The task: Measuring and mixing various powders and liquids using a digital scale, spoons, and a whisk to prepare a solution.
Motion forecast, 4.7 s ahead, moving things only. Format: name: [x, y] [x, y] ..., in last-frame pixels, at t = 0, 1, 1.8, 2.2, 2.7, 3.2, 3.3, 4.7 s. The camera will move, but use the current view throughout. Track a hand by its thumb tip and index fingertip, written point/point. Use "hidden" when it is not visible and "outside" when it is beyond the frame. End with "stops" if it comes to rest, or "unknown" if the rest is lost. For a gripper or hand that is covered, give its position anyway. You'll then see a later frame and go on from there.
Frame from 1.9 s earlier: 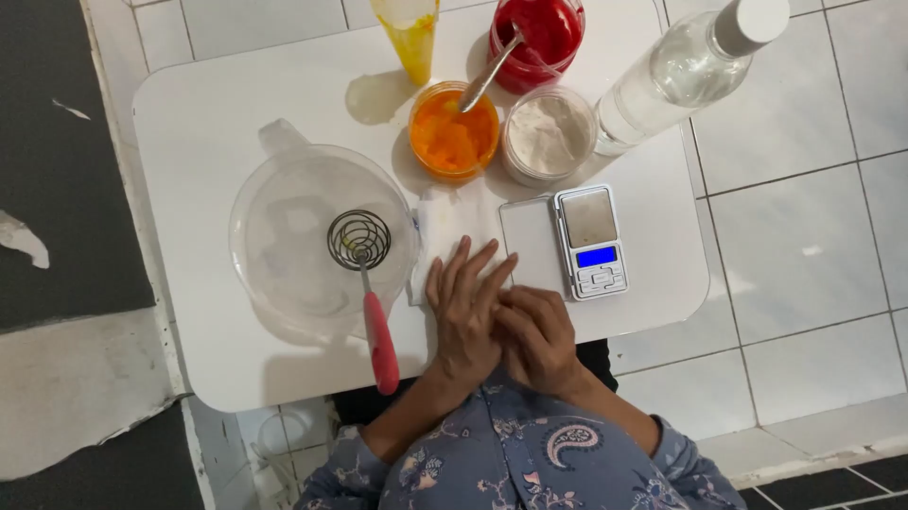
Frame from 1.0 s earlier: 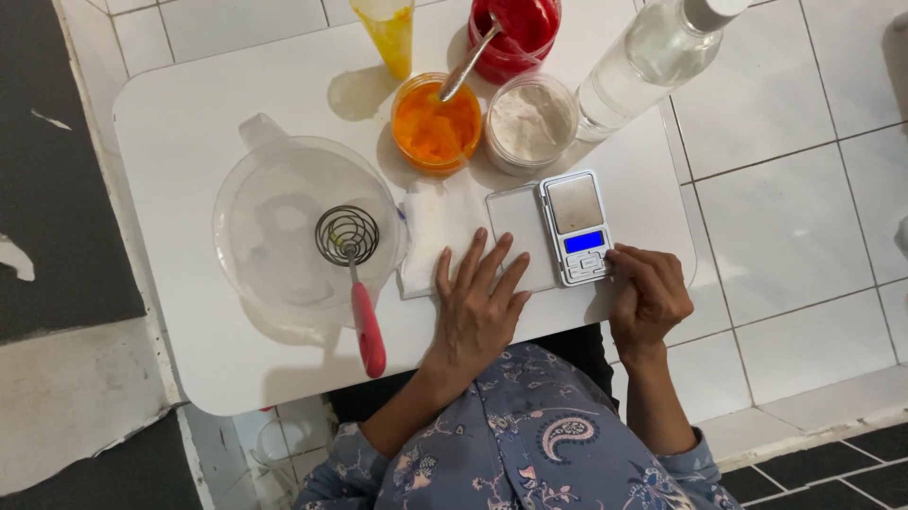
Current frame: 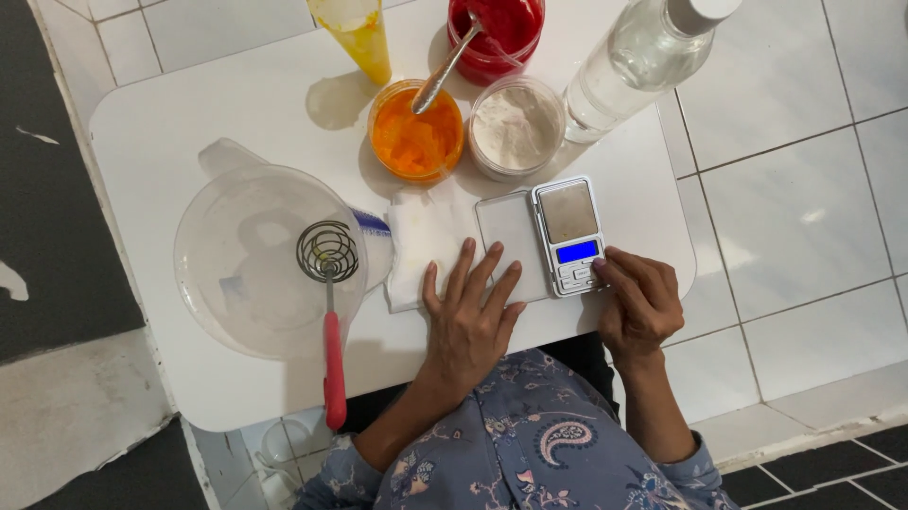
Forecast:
digital pocket scale with clear lid: [570, 237] [570, 237] [570, 237] [570, 237] [570, 237] [609, 220] [617, 218] [600, 217]
left hand: [524, 300]/[518, 269] [528, 297]/[515, 258] [467, 314]/[451, 267] [433, 295]/[411, 250] [436, 288]/[421, 249] [474, 274]/[472, 228] [481, 271]/[479, 225] [451, 270]/[417, 214]
right hand: [616, 291]/[595, 260] [585, 130]/[688, 48] [547, 199]/[531, 187] [527, 196]/[518, 172] [438, 272]/[424, 220] [483, 260]/[477, 205] [489, 256]/[485, 200] [342, 71]/outside

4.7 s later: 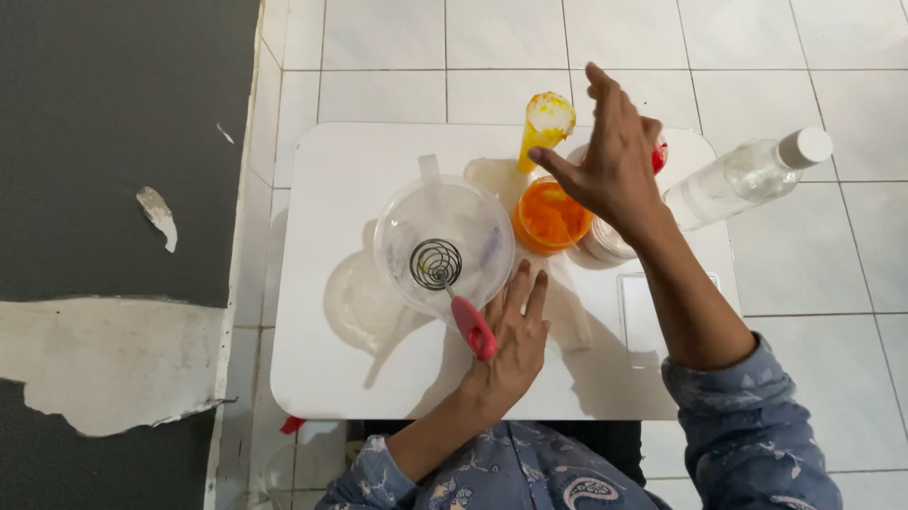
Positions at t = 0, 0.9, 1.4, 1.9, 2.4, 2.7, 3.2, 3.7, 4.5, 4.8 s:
yellow-stained plastic cup: [546, 127] [640, 231] [606, 286] [587, 283] [591, 287] [589, 286] [585, 284] [587, 291] stops
metal spoon: [595, 176] [595, 176] [595, 176] [616, 154] [654, 144] [649, 139] [670, 118] [646, 136] [667, 158] [677, 168]
clear plastic spoon with red paste: hidden hidden hidden hidden hidden hidden hidden hidden [626, 141] [608, 153]
left hand: [548, 324]/[541, 270] [618, 306]/[561, 245] [614, 298]/[595, 249] [594, 291]/[578, 243] [595, 296]/[581, 243] [593, 297]/[579, 242] [587, 295]/[575, 240] [590, 303]/[574, 244] stops
right hand: [533, 156]/[590, 72] [622, 261]/[707, 136] [654, 265]/[658, 195] [593, 192]/[594, 182] [674, 167]/[658, 157] [676, 168]/[661, 161] [696, 166]/[680, 158] [678, 182]/[660, 168] [657, 149]/[650, 180] [632, 165]/[624, 189]

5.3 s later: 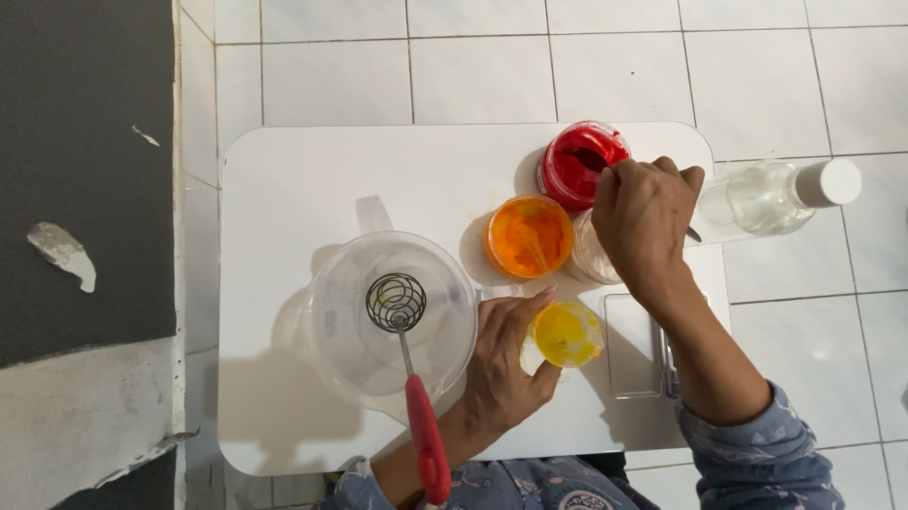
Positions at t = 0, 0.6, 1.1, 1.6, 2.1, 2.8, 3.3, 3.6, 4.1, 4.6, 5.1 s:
yellow-stained plastic cup: [566, 334] [564, 334] [562, 332] [555, 321] [567, 339] [583, 354] [578, 350] [579, 353] [580, 352] [575, 360] [570, 359]
clear plastic spoon with red paste: [596, 173] [604, 169] [608, 166] [627, 215] [611, 346] [605, 355] [608, 364] [601, 366] [615, 368] [608, 368] [620, 191]
left hand: [568, 352]/[547, 292] [565, 352]/[546, 292] [561, 354]/[542, 294] [564, 341]/[531, 288] [570, 350]/[546, 306] [568, 355]/[568, 316] [577, 358]/[563, 313] [579, 368]/[563, 313] [577, 360]/[564, 316] [570, 359]/[560, 321] [569, 354]/[555, 322]
right hand: [622, 175]/[628, 212] [644, 171]/[650, 210] [655, 169]/[654, 206] [704, 226]/[674, 246] [703, 377]/[681, 380] [651, 389]/[654, 380] [656, 404]/[662, 399] [653, 420]/[656, 404] [679, 425]/[677, 408] [687, 394]/[676, 396] [668, 200]/[665, 215]

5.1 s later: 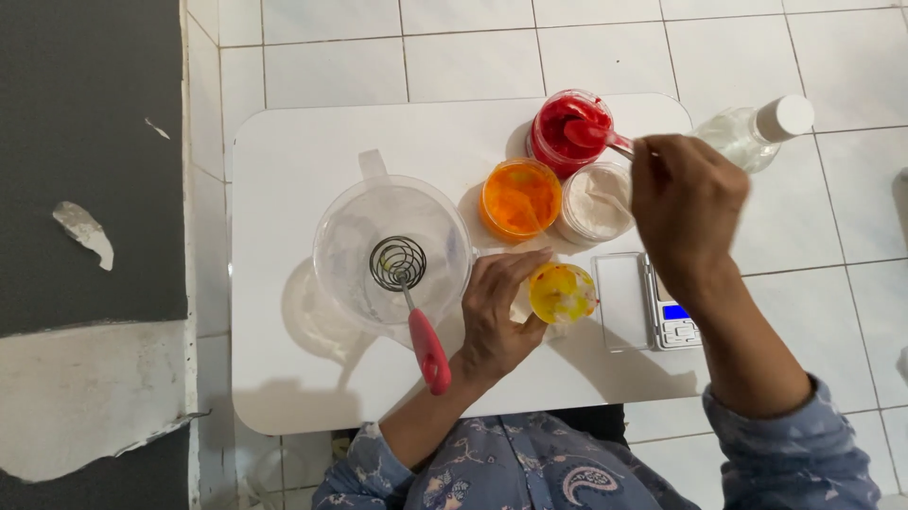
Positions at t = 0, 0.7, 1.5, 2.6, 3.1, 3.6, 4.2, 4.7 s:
clear plastic spoon with red paste: [600, 137] [582, 125] [598, 129] [583, 288] [596, 301] [595, 307] [588, 294] [639, 335]
right hand: [643, 141]/[641, 156] [598, 135]/[598, 148] [638, 130]/[626, 155] [650, 339]/[632, 314] [657, 354]/[653, 334] [652, 349]/[650, 335] [644, 328]/[641, 316] [714, 388]/[716, 379]

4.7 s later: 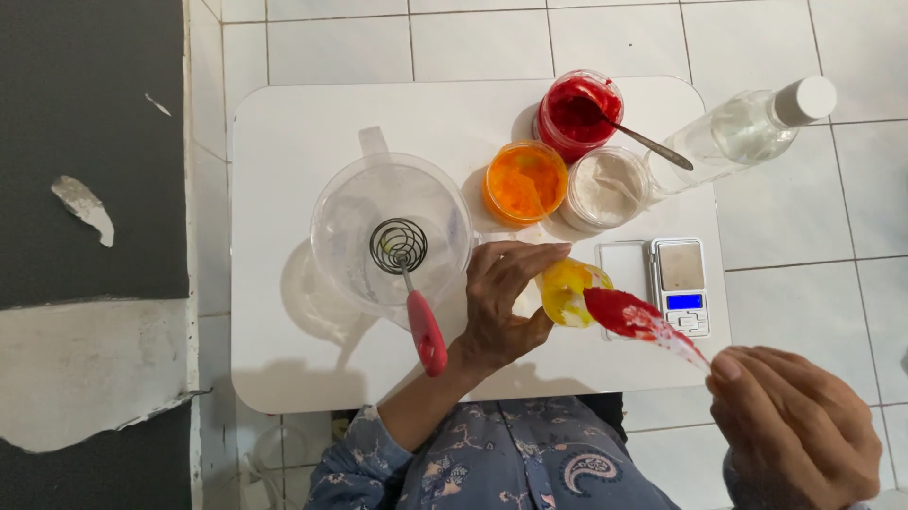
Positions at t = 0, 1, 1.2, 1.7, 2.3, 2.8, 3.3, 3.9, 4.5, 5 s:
yellow-stained plastic cup: [570, 292] [583, 277] [585, 279] [588, 288] [573, 277] [549, 264] [576, 329] [681, 331] [836, 315] [773, 268]
clear plastic spoon with red paste: [641, 322] [599, 287] [618, 289] [648, 285] [604, 270] [592, 102] [587, 124] stops
left hand: [564, 293]/[560, 252] [575, 295]/[563, 244] [584, 306]/[562, 253] [584, 326]/[574, 260] [580, 309]/[559, 242] [561, 302]/[556, 247] [556, 326]/[569, 267] [658, 352]/[654, 285] [671, 337]/[678, 302] [670, 331]/[683, 292]
right hand: [717, 377]/[719, 367] [646, 319]/[653, 315] [706, 307]/[685, 310] [775, 285]/[740, 307] [689, 274]/[660, 287] [638, 137]/[618, 132] [643, 209]/[621, 167] [603, 330]/[640, 321] [742, 312]/[780, 298] [702, 281]/[747, 263]

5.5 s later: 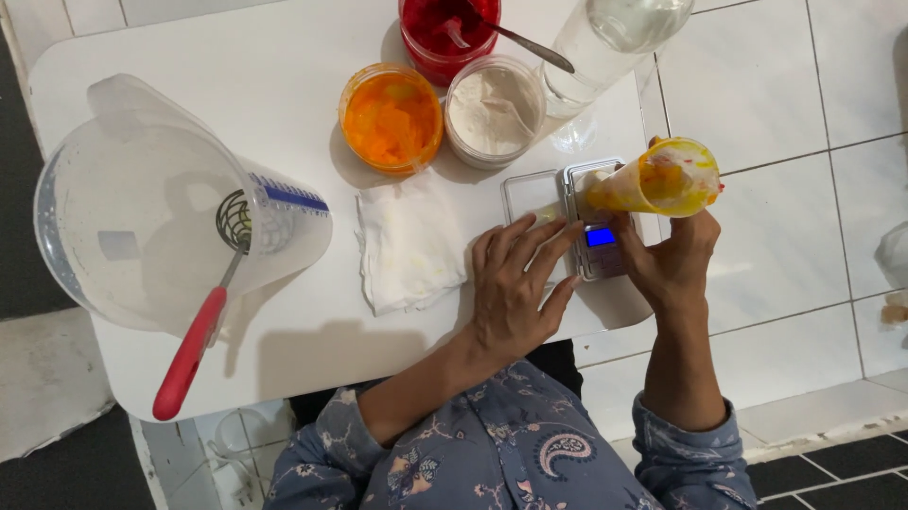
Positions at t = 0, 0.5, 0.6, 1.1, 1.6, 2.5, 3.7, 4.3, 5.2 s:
left hand: [579, 274]/[583, 226] [579, 275]/[581, 227] [576, 273]/[579, 228] [569, 274]/[556, 221] [566, 273]/[557, 229] [573, 276]/[560, 229] [573, 277]/[561, 229] [570, 281]/[564, 238] [440, 242]/[435, 209]
right hand: [614, 206]/[650, 174] [671, 228]/[698, 191] [662, 238]/[677, 200] [639, 245]/[650, 206] [667, 270]/[629, 246] [657, 274]/[616, 250] [650, 276]/[622, 254] [639, 284]/[619, 260] [452, 263]/[435, 219]

